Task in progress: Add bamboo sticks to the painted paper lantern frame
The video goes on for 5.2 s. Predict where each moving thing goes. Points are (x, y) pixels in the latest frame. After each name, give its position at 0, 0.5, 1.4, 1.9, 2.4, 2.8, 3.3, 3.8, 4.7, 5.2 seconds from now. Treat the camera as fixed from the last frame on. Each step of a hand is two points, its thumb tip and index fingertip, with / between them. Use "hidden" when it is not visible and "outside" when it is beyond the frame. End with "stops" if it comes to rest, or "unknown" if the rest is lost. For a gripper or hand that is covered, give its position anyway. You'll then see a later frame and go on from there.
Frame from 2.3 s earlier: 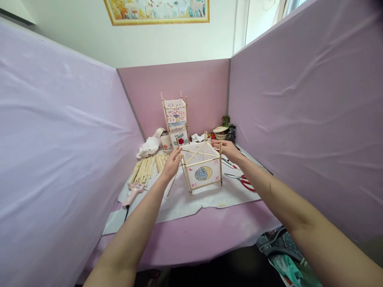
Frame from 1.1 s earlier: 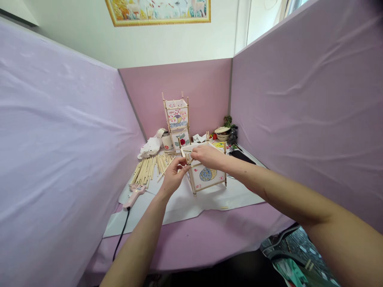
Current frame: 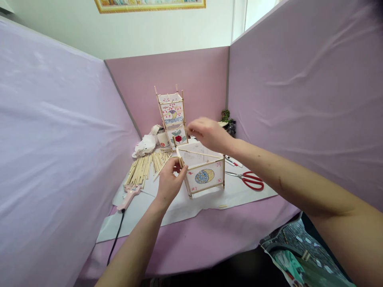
painted paper lantern frame with moon drawing: (202, 169) (192, 164) (200, 169) (199, 169) (198, 169) (198, 169) (199, 170) (201, 171) (202, 173) (203, 173)
thin bamboo stick: (200, 153) (194, 150) (198, 149) (224, 119) (224, 152) (190, 128) (197, 148) (199, 155) stops
thin bamboo stick: (189, 132) (184, 144) (182, 138) (223, 118) (228, 179) stops
left hand: (186, 166)/(184, 167) (168, 146)/(175, 149) (181, 152)/(182, 147) unknown
right hand: (191, 129)/(191, 134) (189, 150)/(190, 147) (187, 145)/(188, 145) (223, 128)/(228, 133) (216, 130)/(220, 137) (180, 119)/(179, 121) (179, 147)/(180, 150) (190, 157)/(190, 159) (192, 159)/(192, 160) (192, 159)/(194, 161)

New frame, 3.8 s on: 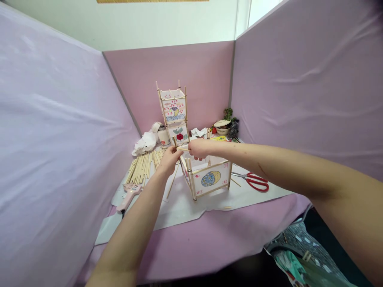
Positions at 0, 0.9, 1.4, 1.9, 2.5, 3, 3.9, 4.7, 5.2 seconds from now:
thin bamboo stick: (235, 182) (235, 182) (235, 182) (235, 182) (235, 182) hidden hidden (236, 176) (230, 99)
left hand: (184, 152)/(184, 149) (185, 153)/(186, 146) (186, 153)/(186, 147) (186, 153)/(185, 146) (174, 138)/(167, 132) (244, 161)/(222, 156) (239, 158)/(227, 160) (199, 177)/(186, 164) (181, 160)/(183, 163)
right hand: (194, 157)/(194, 159) (196, 158)/(196, 160) (196, 158)/(198, 160) (189, 157)/(195, 158) (240, 128)/(230, 134) (236, 171)/(230, 164) (233, 173)/(227, 167) (237, 177)/(240, 182) (227, 125)/(225, 125)

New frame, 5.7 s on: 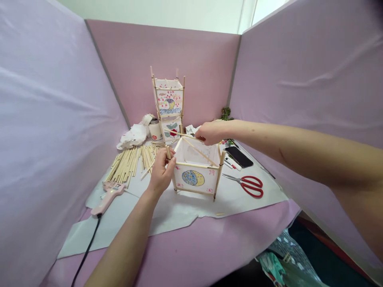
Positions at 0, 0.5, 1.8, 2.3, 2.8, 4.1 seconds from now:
thin bamboo stick: (193, 137) (190, 139) (193, 147) (188, 147) hidden (203, 143)
left hand: (174, 158)/(175, 157) (169, 152)/(170, 152) (169, 150)/(169, 148) (169, 150)/(170, 147) (170, 150)/(170, 147) (219, 144)/(217, 147)
right hand: (209, 142)/(206, 144) (208, 143)/(207, 144) (199, 142)/(197, 141) (177, 147)/(176, 150) unknown

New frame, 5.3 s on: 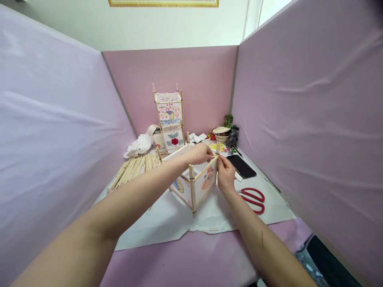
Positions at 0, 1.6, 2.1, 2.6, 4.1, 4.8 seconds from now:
painted paper lantern frame with moon drawing: (191, 177) (192, 181) (190, 180) (190, 181) (191, 163) (192, 166)
thin bamboo stick: (191, 159) (185, 154) stops
left hand: (214, 157)/(211, 161) (191, 187)/(197, 184) (189, 187)/(195, 186) (187, 184)/(195, 178) (172, 192)/(177, 183) (172, 194)/(177, 192)
right hand: (219, 158)/(215, 154) (217, 165)/(212, 162) (216, 165)/(212, 161) (216, 165)/(212, 161) (208, 183)/(207, 179) (210, 188)/(207, 184)

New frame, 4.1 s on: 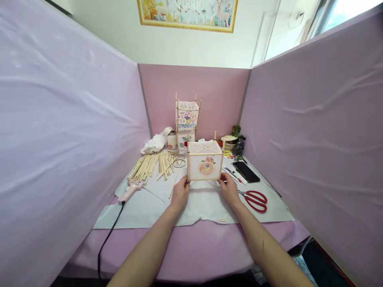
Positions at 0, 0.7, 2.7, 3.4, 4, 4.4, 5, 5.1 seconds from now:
left hand: (187, 184)/(191, 177) (187, 187)/(190, 185) (188, 186)/(190, 182) (189, 186)/(190, 183) (188, 186)/(189, 181) (193, 191)/(193, 190) (196, 197)/(196, 194) (196, 196)/(194, 193)

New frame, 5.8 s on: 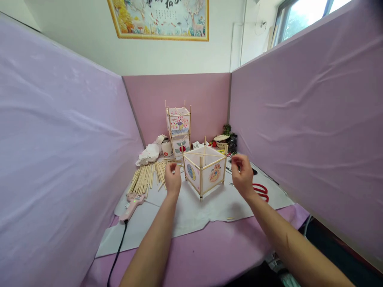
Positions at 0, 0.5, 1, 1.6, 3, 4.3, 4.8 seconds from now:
left hand: (178, 165)/(178, 165) (184, 155)/(184, 151) (183, 155)/(182, 152) (187, 154)/(185, 154) stops
right hand: (234, 163)/(230, 159) (191, 152)/(187, 151) (191, 154)/(188, 155) (189, 154)/(189, 156) (187, 154)/(186, 153) (190, 158)/(188, 158) (189, 157)/(189, 159)

